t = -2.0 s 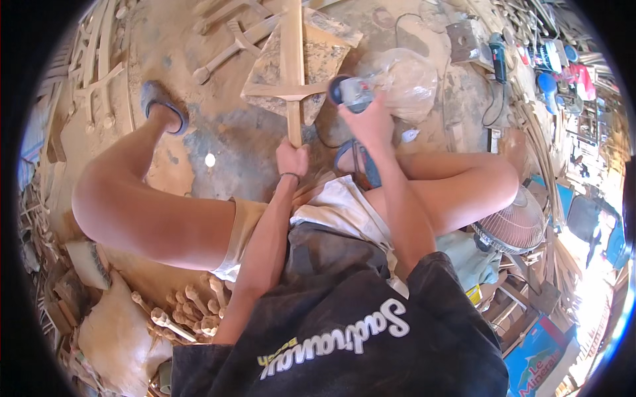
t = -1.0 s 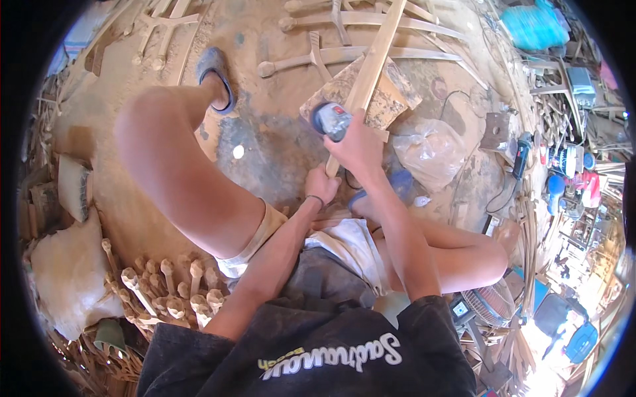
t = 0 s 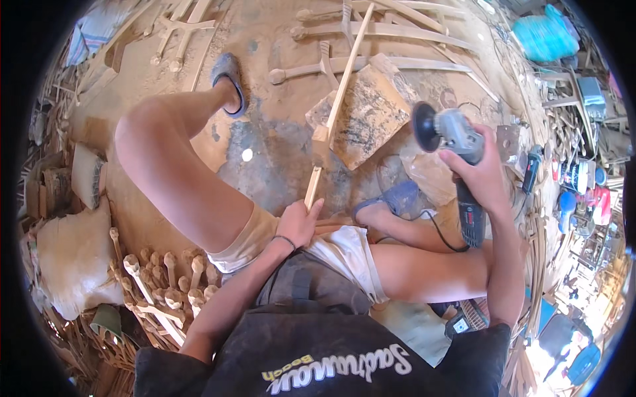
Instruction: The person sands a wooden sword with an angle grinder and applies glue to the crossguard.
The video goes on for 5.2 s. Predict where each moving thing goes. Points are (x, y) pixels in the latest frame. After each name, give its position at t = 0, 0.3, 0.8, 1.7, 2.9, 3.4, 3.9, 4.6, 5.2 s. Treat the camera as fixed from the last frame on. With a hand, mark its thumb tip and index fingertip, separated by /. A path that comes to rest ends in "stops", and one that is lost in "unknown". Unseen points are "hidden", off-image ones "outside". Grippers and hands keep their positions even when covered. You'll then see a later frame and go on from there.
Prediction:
wooden sword: (337, 102) (336, 110) (332, 124) (338, 112) (331, 110) (339, 116) (333, 124) stops
angle grinder with sanding disc: (464, 159) (406, 163) (374, 164) (391, 149) (413, 124) (456, 148) (396, 167) (387, 164) (396, 154)
left hand: (320, 203)/(309, 218) (317, 203)/(304, 213) (317, 205)/(305, 212) (317, 205)/(306, 211) (314, 206)/(306, 201) (322, 216)/(314, 225) (319, 210)/(314, 228) (315, 221)/(312, 232) (317, 218)/(311, 229)
right hand: (442, 154)/(465, 129) (386, 175)/(410, 138) (360, 179)/(383, 143) (371, 162)/(400, 130) (395, 134)/(427, 103) (431, 149)/(461, 111) (379, 181)/(402, 144) (374, 178)/(397, 146) (384, 169)/(410, 138)

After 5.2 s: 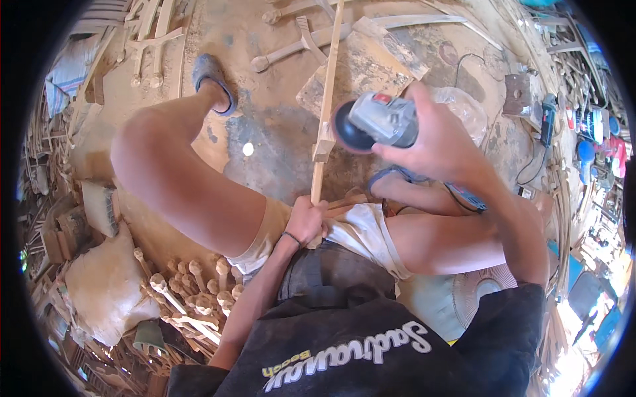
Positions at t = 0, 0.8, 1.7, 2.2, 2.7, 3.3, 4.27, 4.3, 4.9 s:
wooden sword: (328, 101) (324, 103) outside hidden hidden hidden hidden hidden hidden
angle grinder with sanding disc: (397, 129) (385, 123) (530, 89) (541, 51) (416, 4) (359, 14) (339, 14) (345, 12) (353, 8)
left hand: (327, 204)/(323, 216) (325, 202)/(319, 216) (71, 149)/(49, 143) unknown
right hand: (385, 149)/(410, 108) (378, 146)/(406, 106) (531, 69)/(527, 65) (536, 22)/(544, 34) (355, 28)/outside (318, 45)/outside (308, 45)/outside (310, 45)/outside (314, 39)/outside

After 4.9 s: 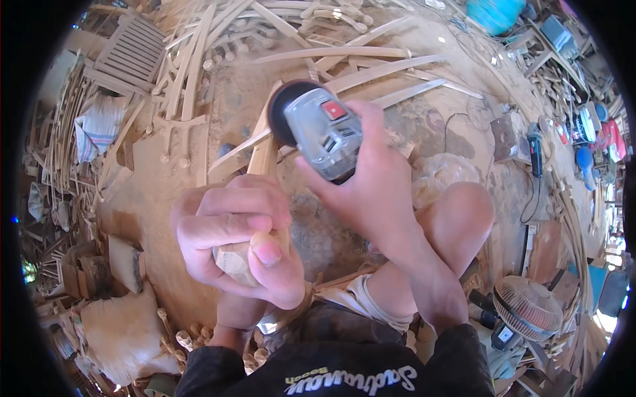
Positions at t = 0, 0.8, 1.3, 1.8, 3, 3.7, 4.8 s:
wooden sword: (263, 142) (253, 142) (243, 143) (251, 140) (173, 136) (232, 156) (237, 152)
angle grinder with sanding disc: (327, 137) (321, 148) (324, 142) (364, 124) (370, 122) (303, 143) (293, 147)
left hand: (268, 241)/(257, 217) (207, 232)/(206, 207) (210, 236)/(212, 212) (203, 239)/(202, 212) (142, 223)/(86, 172) (246, 207)/(208, 207) (204, 198)/(179, 198)
right hand: (306, 163)/(349, 108) (304, 172)/(341, 115) (300, 169)/(343, 110) (340, 147)/(385, 97) (331, 131)/(384, 82) (286, 169)/(313, 105) (286, 172)/(315, 112)

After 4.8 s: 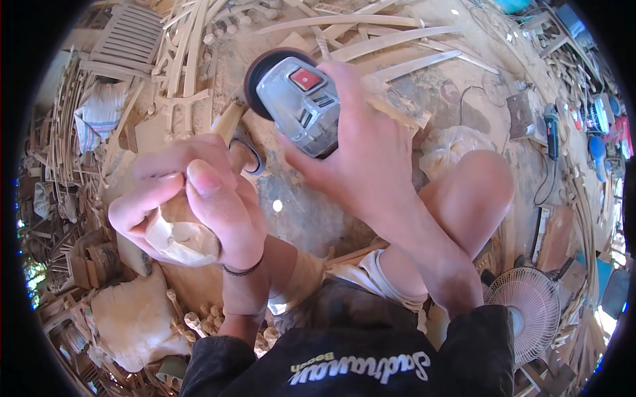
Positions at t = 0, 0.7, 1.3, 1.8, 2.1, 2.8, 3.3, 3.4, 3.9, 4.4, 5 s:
wooden sword: (234, 111) (234, 107) (245, 103) (238, 104) (229, 108) (218, 115) (234, 112) (219, 114) (185, 107) (200, 110) (218, 101)
angle grinder with sanding disc: (303, 111) (327, 98) (333, 87) (341, 84) (316, 101) (314, 99) (345, 73) (364, 68) (336, 92) (290, 130) (293, 128)
left hand: (194, 172)/(163, 174) (245, 180)/(191, 189) (243, 181)/(197, 189) (226, 179)/(191, 187) (204, 187)/(168, 192) (212, 185)/(171, 196) (222, 188)/(183, 196) (193, 195)/(163, 202) (138, 283)/(90, 202) (195, 308)/(121, 199) (296, 306)/(183, 207)
right hand: (296, 140)/(328, 72) (310, 126)/(348, 64) (312, 115)/(356, 57) (319, 111)/(365, 54) (296, 129)/(342, 61) (294, 128)/(336, 64) (320, 98)/(370, 49) (334, 87)/(389, 43) (306, 120)/(358, 54) (287, 166)/(307, 89) (288, 164)/(311, 78)

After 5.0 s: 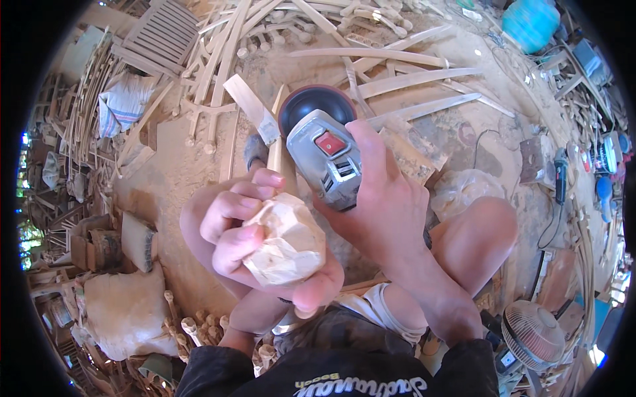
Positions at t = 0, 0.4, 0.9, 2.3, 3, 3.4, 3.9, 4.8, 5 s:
wooden sword: (275, 136) (276, 134) (284, 132) (269, 131) (275, 133) (273, 130) (271, 136) (260, 139) (260, 143)
angle grinder with sanding disc: (329, 165) (334, 167) (331, 161) (332, 167) (328, 163) (339, 169) (328, 163) (365, 171) (435, 173)
left hand: (321, 328)/(230, 229) (328, 321)/(243, 234) (313, 324)/(240, 236) (332, 279)/(217, 229) (364, 295)/(290, 240) (347, 300)/(267, 240) (364, 278)/(289, 249) (319, 244)/(236, 242) (290, 223)/(244, 216)
right hand: (318, 196)/(351, 121) (324, 201)/(357, 123) (318, 194)/(356, 119) (326, 201)/(348, 129) (319, 198)/(346, 119) (329, 202)/(356, 122) (323, 197)/(345, 125) (348, 198)/(380, 135) (408, 184)/(451, 140)

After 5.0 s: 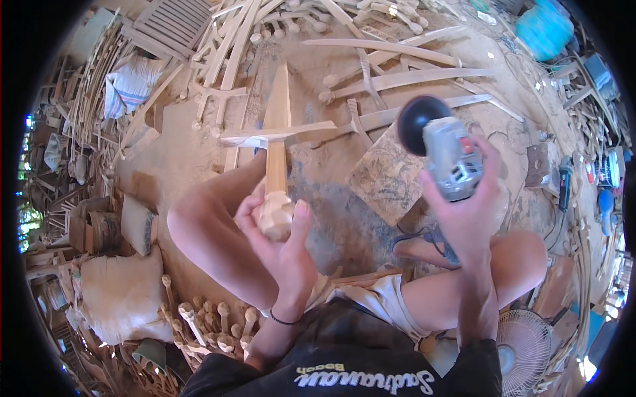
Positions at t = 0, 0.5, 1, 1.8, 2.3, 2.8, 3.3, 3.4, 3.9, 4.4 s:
wooden sword: (278, 121) (309, 142) (407, 167) (382, 153) (294, 148) (300, 166) (306, 168) (304, 166) (304, 165) (308, 158)
angle grinder with sanding disc: (453, 164) (506, 199) (523, 203) (533, 225) (454, 217) (393, 206) (404, 210) (390, 203) (388, 202) (406, 208)
left hand: (304, 205)/(256, 196) (328, 258)/(324, 229) (381, 265)/(375, 258) (408, 126)/(397, 127) (250, 108)/(250, 115) (254, 134)/(254, 145) (257, 136)/(256, 150) (256, 134)/(253, 148) (259, 132)/(256, 143) (252, 109)/(250, 126)
right hand: (426, 173)/(470, 133) (488, 192)/(525, 175) (505, 194)/(538, 188) (524, 211)/(546, 214) (441, 207)/(467, 201) (377, 205)/(408, 192) (389, 205)/(416, 198) (379, 204)/(407, 194) (378, 204)/(407, 194) (394, 204)/(422, 200)

